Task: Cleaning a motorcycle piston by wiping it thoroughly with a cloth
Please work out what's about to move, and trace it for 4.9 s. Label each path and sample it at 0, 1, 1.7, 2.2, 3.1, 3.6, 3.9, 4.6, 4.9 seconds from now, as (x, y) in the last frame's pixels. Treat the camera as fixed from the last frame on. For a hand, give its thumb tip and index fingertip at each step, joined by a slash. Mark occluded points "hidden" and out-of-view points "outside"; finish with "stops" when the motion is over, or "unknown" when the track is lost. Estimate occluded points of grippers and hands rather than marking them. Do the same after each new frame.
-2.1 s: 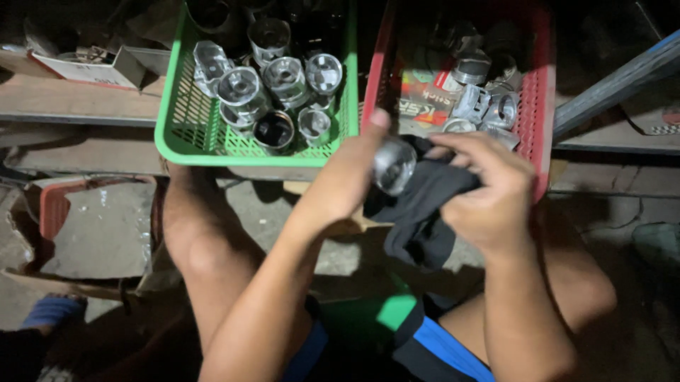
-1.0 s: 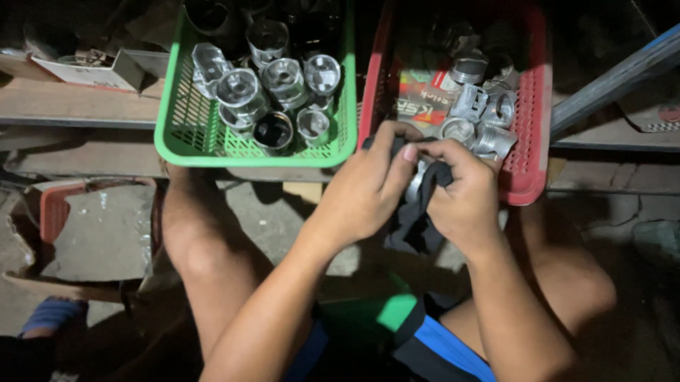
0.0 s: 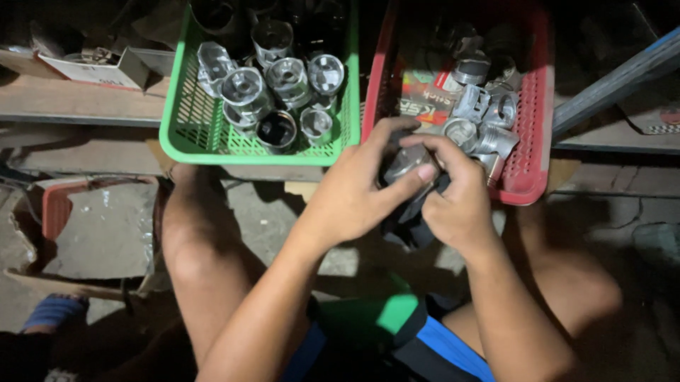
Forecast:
shiny metal piston: (409, 170) (399, 171) (399, 183) (406, 156) (408, 186) (404, 178) (400, 179) (382, 175) (393, 171)
dark grey cloth: (412, 215) (417, 208) (414, 207) (413, 211) (421, 202) (419, 200) (419, 199) (412, 193) (417, 202)
left hand: (425, 176)/(418, 123) (381, 128)/(397, 177) (400, 154)/(386, 189) (407, 165)/(402, 120) (405, 150)/(402, 178) (389, 144)/(395, 175) (389, 146)/(389, 178) (389, 155)/(387, 155) (411, 168)/(391, 151)
right hand: (414, 165)/(399, 138) (398, 181)/(408, 144) (421, 197)/(415, 172) (416, 168)/(413, 171) (421, 169)/(418, 167) (428, 178)/(423, 153) (422, 165)/(429, 166) (413, 175)/(414, 169) (425, 180)/(424, 172)

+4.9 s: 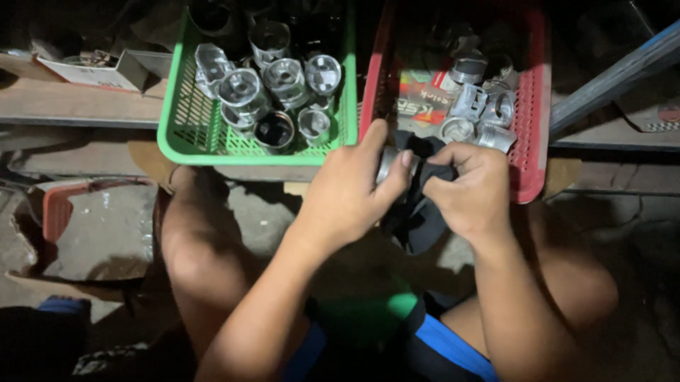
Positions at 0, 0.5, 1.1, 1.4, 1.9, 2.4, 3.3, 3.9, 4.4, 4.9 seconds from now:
shiny metal piston: (392, 168) (396, 167) (395, 158) (393, 157) (414, 185) (414, 184) (400, 178) (403, 177) (403, 172) (412, 186)
dark grey cloth: (416, 199) (417, 202) (428, 197) (429, 212) (424, 231) (423, 228) (428, 202) (434, 203) (429, 215) (423, 223)
left hand: (411, 165)/(390, 149) (398, 165)/(395, 144) (368, 138)/(406, 122) (369, 143)/(401, 118) (413, 195)/(426, 160) (402, 187)/(421, 157) (366, 162)/(397, 149) (368, 154)/(403, 148) (369, 152)/(406, 142) (398, 168)/(416, 170)
right hand: (424, 177)/(423, 170) (406, 181)/(417, 177) (459, 157)/(449, 148) (431, 179)/(428, 169) (406, 188)/(417, 185) (401, 184)/(412, 184) (431, 184)/(419, 157) (433, 183)/(423, 159) (429, 177)/(421, 172) (416, 180)/(413, 188)

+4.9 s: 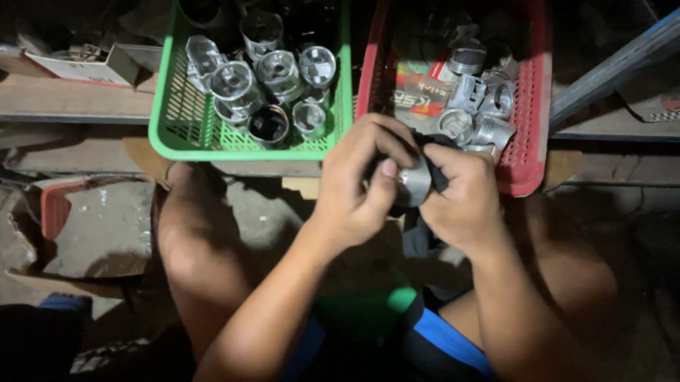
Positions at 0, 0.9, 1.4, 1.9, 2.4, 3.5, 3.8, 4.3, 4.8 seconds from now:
shiny metal piston: (409, 180) (396, 169) (397, 175) (410, 181) (387, 172) (401, 177) (410, 176) (396, 182) (392, 161)
dark grey cloth: (421, 218) (420, 179) (421, 186) (430, 215) (417, 189) (428, 182) (430, 200) (426, 180) (435, 199)
left hand: (395, 162)/(413, 163) (380, 133)/(385, 147) (385, 144)/(382, 151) (398, 167)/(400, 163) (358, 140)/(390, 146) (381, 142)/(398, 157) (393, 150)/(404, 150) (380, 140)/(391, 158) (374, 163)/(391, 128)
right hand: (414, 173)/(410, 182) (412, 165)/(414, 149) (409, 178)/(415, 164) (422, 185)/(415, 176) (407, 182)/(400, 170) (417, 158)/(417, 152) (428, 190)/(425, 177) (411, 163)/(414, 162) (439, 155)/(437, 144)

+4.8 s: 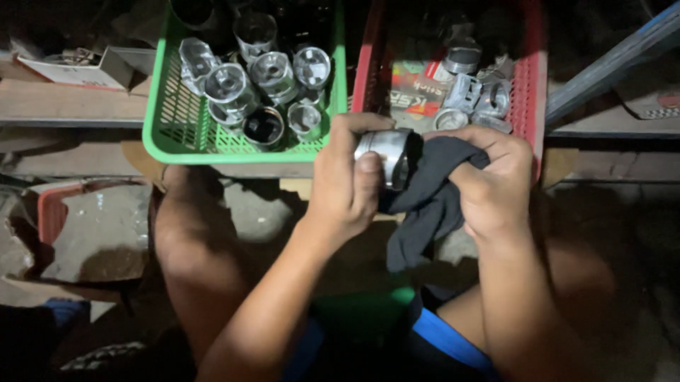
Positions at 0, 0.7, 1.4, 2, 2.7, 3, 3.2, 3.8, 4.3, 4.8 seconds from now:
shiny metal piston: (385, 158) (401, 171) (404, 192) (401, 166) (398, 160) (382, 147) (382, 152) (328, 134) (299, 125) (313, 113)
dark grey cloth: (429, 196) (425, 207) (420, 230) (426, 200) (416, 217) (406, 203) (404, 197) (354, 192) (329, 202) (332, 183)
left hand: (367, 160)/(384, 126) (383, 172)/(409, 140) (393, 226)/(415, 163) (397, 159)/(405, 137) (388, 166)/(404, 127) (347, 108)/(384, 113) (349, 110)/(374, 138) (318, 176)/(308, 118) (296, 155)/(278, 117) (317, 146)/(316, 129)
right hand: (433, 152)/(431, 141) (432, 187)/(423, 167) (405, 188)/(409, 199) (427, 181)/(419, 176) (410, 173)/(414, 182) (406, 173)/(390, 113) (410, 171)/(400, 133) (365, 142)/(348, 115) (328, 152)/(317, 120) (352, 155)/(329, 131)

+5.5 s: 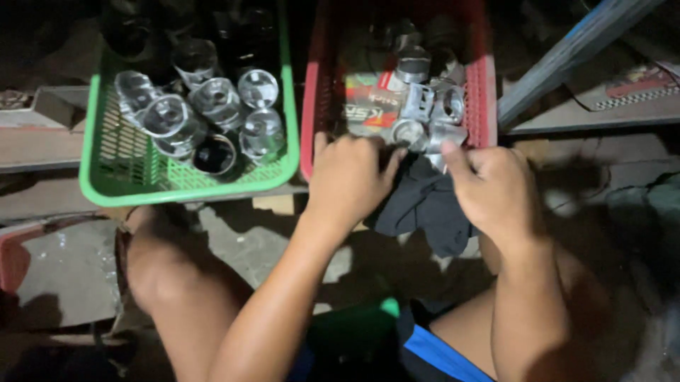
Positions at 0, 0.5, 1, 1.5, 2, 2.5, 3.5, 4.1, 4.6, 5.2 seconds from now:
dark grey cloth: (425, 205) (425, 205) (425, 205) (421, 200) (411, 179) (371, 202) (366, 205) (369, 201) (371, 201) (391, 197)
dull grey metal piston: (408, 135) (408, 135) (408, 134) (388, 142) (349, 155) (359, 154) (378, 155) (378, 157) (383, 155) (367, 158)
left hand: (397, 158)/(378, 160) (403, 171)/(386, 158) (415, 169)/(389, 111) (408, 169)/(391, 120) (362, 185)/(358, 137) (357, 189)/(356, 128) (353, 197)/(373, 132) (354, 199)/(374, 135) (358, 193)/(371, 132) (373, 194)/(366, 127)
right hand: (449, 150)/(465, 196) (424, 167)/(416, 151) (422, 149)/(419, 142) (440, 187)/(427, 119) (453, 126)/(446, 124) (380, 179)/(362, 104) (378, 186)/(362, 122) (382, 179)/(369, 132) (384, 177)/(370, 126) (427, 137)/(430, 117)

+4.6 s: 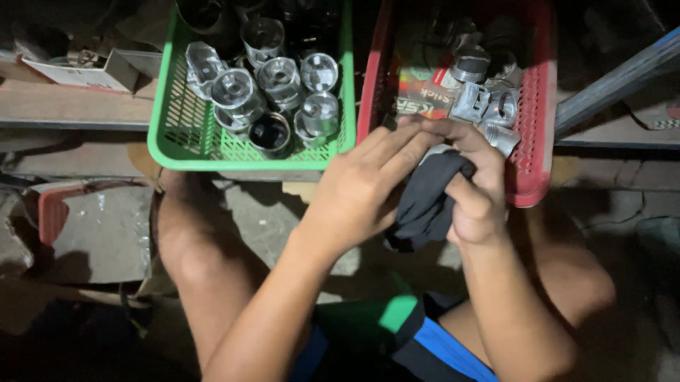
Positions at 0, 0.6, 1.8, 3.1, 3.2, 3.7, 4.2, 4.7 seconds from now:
dark grey cloth: (428, 198) (447, 197) (431, 196) (426, 197) (430, 207) (432, 198) (447, 193) (436, 182)
dull grey metal piston: (436, 155) (420, 156) (411, 187) (400, 185) (396, 174) (400, 170) (404, 173) (405, 182)
left hand: (404, 191)/(431, 131) (422, 194)/(427, 125) (404, 181)/(412, 167) (394, 173)/(406, 161) (382, 161)/(399, 144) (390, 125)/(415, 144) (400, 129)/(411, 174) (404, 156)/(408, 177)
right hand: (436, 177)/(426, 125) (484, 143)/(490, 122) (432, 192)/(438, 183) (424, 187)/(433, 184) (429, 181)/(416, 165) (429, 179)/(422, 159) (447, 175)/(435, 145) (424, 150)/(423, 162)

